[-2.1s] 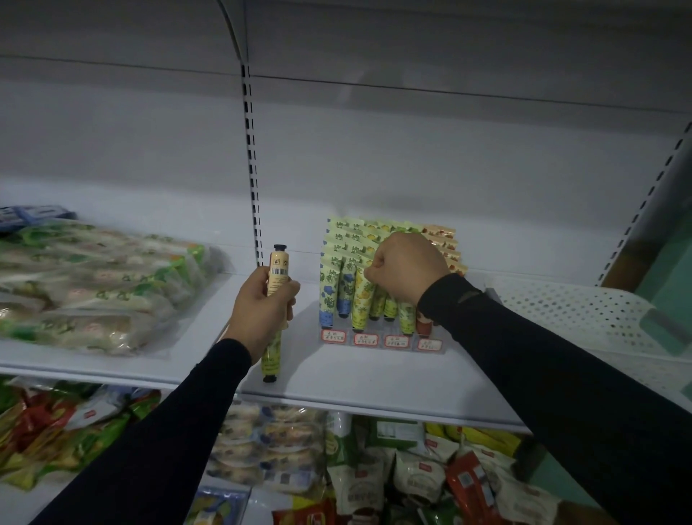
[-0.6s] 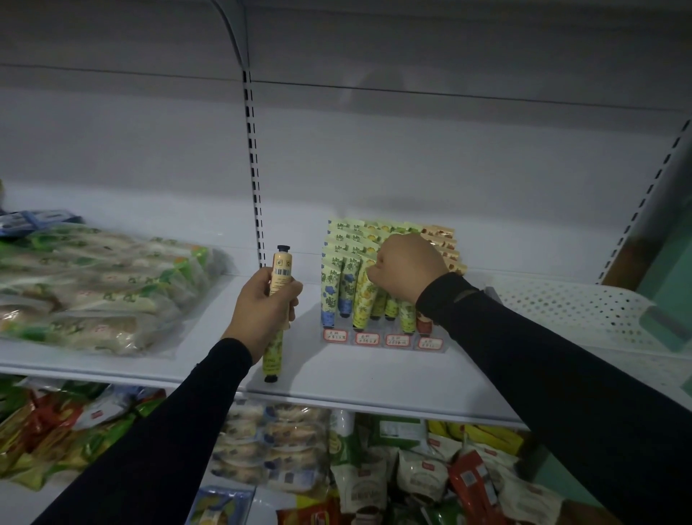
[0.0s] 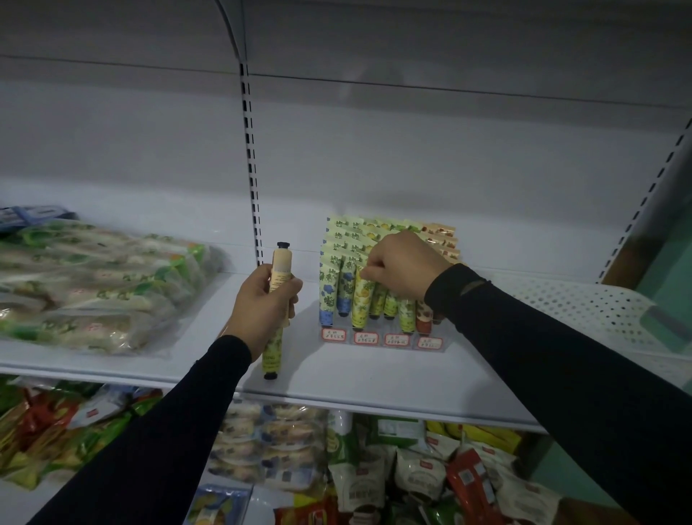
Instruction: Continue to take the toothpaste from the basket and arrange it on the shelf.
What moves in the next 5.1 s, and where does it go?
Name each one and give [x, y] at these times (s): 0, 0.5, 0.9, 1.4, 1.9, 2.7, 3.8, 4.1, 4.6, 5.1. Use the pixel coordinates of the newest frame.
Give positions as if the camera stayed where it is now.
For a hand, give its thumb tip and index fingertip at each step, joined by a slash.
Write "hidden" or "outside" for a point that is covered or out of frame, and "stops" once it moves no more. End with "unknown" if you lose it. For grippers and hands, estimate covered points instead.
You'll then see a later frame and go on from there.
right hand: [362, 267]/[389, 277] [364, 263]/[393, 271] [357, 256]/[393, 272] [382, 272]/[398, 277] [363, 267]/[373, 277] [364, 266]/[379, 275] [382, 289]/[409, 293] [403, 276]/[430, 287] [408, 275]/[435, 285] [415, 270]/[441, 274]

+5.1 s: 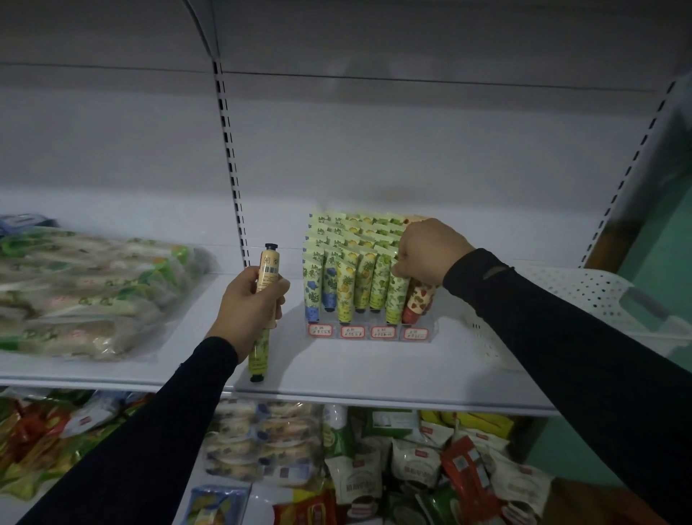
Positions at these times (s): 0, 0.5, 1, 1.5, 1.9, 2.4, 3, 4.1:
peach and red patterned tube: [268, 277] [269, 277] [269, 277] [272, 278] [275, 280] [277, 280] [284, 279] [370, 272]
yellow-green patterned tube: [259, 353] [260, 352] [259, 354] [262, 355] [264, 358] [266, 357] [273, 357] [306, 344]
left hand: [284, 282]/[280, 284] [285, 281]/[282, 284] [285, 282]/[282, 284] [289, 282]/[285, 286] [292, 285]/[287, 289] [293, 286]/[289, 288] [301, 284]/[297, 289] [366, 276]/[368, 296]
right hand: [397, 263]/[421, 265] [401, 261]/[420, 265] [398, 261]/[420, 265] [387, 251]/[417, 267] [427, 253]/[448, 259] [421, 262]/[444, 276] [419, 260]/[444, 281] [396, 241]/[380, 225]

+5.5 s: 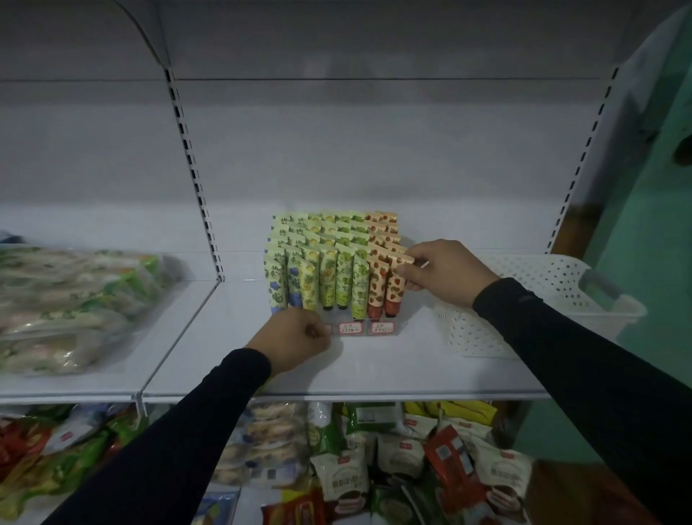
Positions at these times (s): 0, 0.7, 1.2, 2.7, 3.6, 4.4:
left hand: [327, 334]/[320, 344] [326, 318]/[335, 295] [338, 332]/[335, 340] [336, 328]/[332, 347] stops
right hand: [398, 264]/[405, 274] [394, 265]/[404, 280] [392, 264]/[410, 285] [393, 265]/[416, 279] [390, 255]/[412, 280] [391, 249]/[410, 277]

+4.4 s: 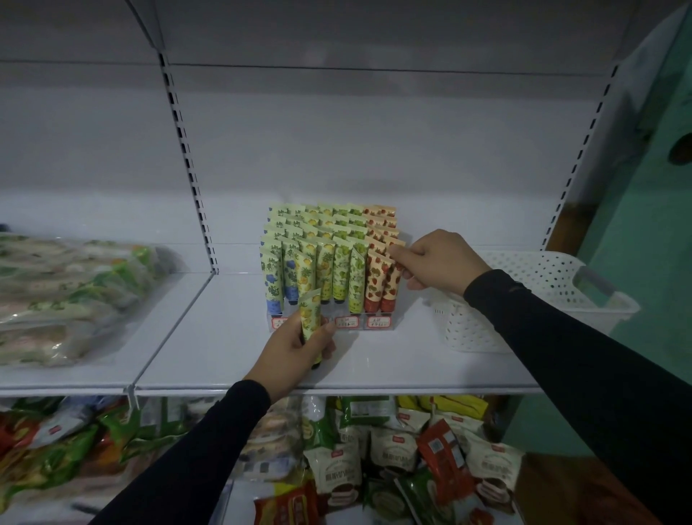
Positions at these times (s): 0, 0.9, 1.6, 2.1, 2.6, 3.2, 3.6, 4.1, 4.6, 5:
peach and red patterned tube: [391, 283] [384, 298] stops
yellow-green patterned tube: [310, 322] [346, 288] [334, 271] [326, 280] [323, 285] [324, 285] [324, 286] [322, 286] [322, 285] hidden
left hand: [331, 320]/[327, 340] [353, 310]/[348, 310] [279, 342]/[254, 347] [279, 348]/[252, 348] [277, 348]/[253, 347] [276, 349]/[253, 347] [277, 349]/[256, 343] [277, 348]/[255, 346] [274, 324]/[264, 309] [446, 255]/[435, 227]
right hand: [390, 242]/[408, 271] [336, 252]/[367, 270] [335, 230]/[341, 243] [326, 246]/[342, 267] [330, 251]/[343, 269] [324, 250]/[343, 265] [323, 250]/[343, 270] [319, 244]/[347, 267] [399, 229]/[401, 228] [501, 270]/[501, 262]

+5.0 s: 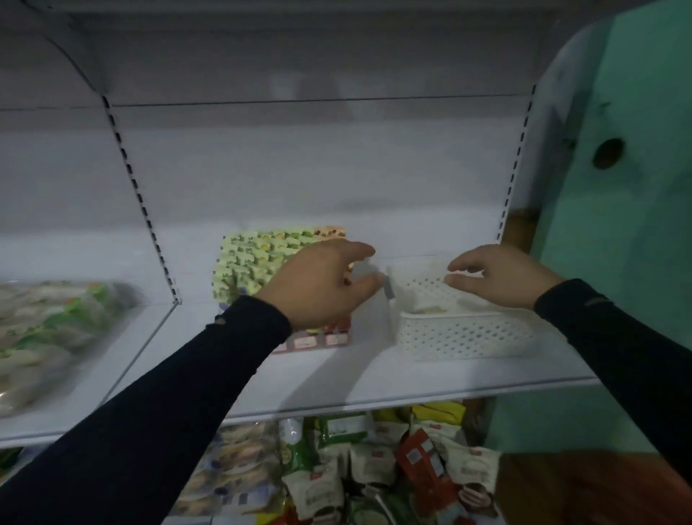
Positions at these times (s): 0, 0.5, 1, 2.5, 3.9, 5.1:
green and blue patterned tube: hidden hidden [457, 329] [487, 323] [274, 291] [245, 302]
light green tube with printed text: hidden [413, 324] [422, 316] [423, 310] [232, 314] [186, 329]
left hand: [382, 272]/[375, 245] [458, 322]/[442, 292] [425, 318]/[427, 313] [432, 312]/[433, 313] [269, 307]/[261, 304] [198, 326]/[204, 315]
right hand: [444, 281]/[447, 272] [471, 319]/[461, 308] [470, 324]/[464, 329] [476, 329]/[470, 314] [269, 251]/[291, 258] [253, 273]/[258, 281]

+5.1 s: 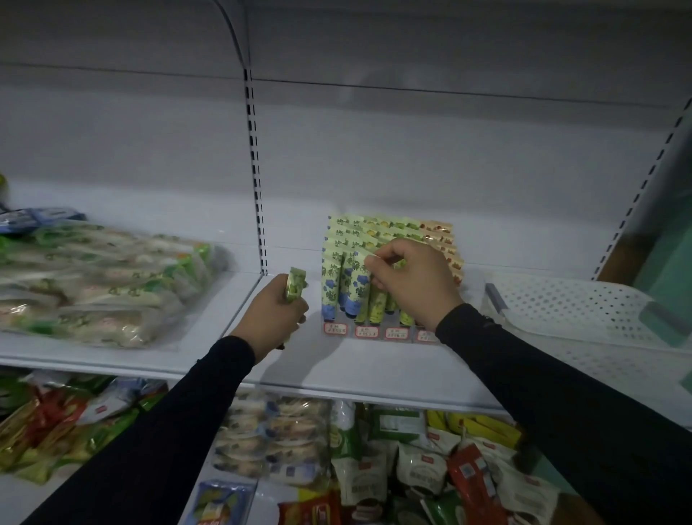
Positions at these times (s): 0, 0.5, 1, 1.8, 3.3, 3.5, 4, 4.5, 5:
green and blue patterned tube: [358, 284] [346, 286] [344, 293] [343, 293] [348, 315] stops
light green tube with printed text: [292, 300] [303, 266] [307, 270] [306, 275] [384, 260] [390, 263] [413, 264] [402, 280] [398, 294]
left hand: [302, 299]/[307, 290] [329, 245]/[321, 262] [327, 255]/[326, 268] [327, 257]/[327, 267] [392, 271]/[388, 259] [392, 278]/[394, 270] [382, 268]/[366, 240] [375, 275]/[372, 247] [378, 278]/[367, 252]
right hand: [371, 256]/[372, 265] [354, 255]/[355, 265] [349, 264]/[353, 277] [346, 263]/[358, 276] [408, 236]/[405, 246] [409, 230]/[407, 241] [426, 224]/[423, 237] [409, 246]/[408, 255] [402, 261]/[404, 268]

